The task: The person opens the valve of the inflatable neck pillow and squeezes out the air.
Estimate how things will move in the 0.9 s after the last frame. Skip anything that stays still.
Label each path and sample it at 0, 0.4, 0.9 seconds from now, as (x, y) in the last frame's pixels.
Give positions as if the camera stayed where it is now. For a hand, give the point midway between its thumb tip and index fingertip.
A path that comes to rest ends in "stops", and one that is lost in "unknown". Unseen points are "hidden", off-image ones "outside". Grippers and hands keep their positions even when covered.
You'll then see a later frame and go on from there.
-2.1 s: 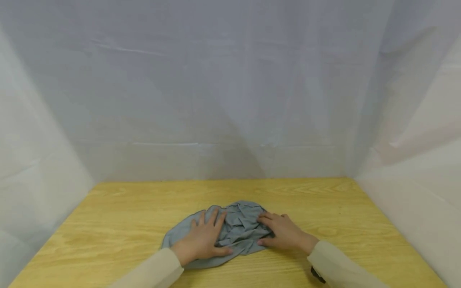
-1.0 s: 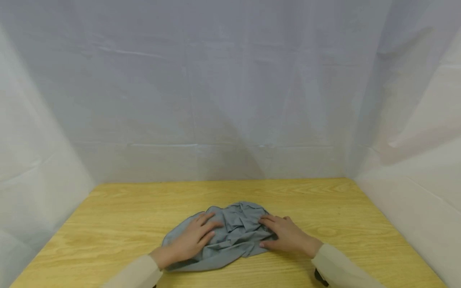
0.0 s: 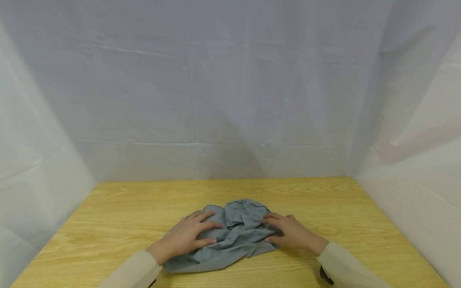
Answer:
left hand: (214, 231) (209, 224) (204, 225)

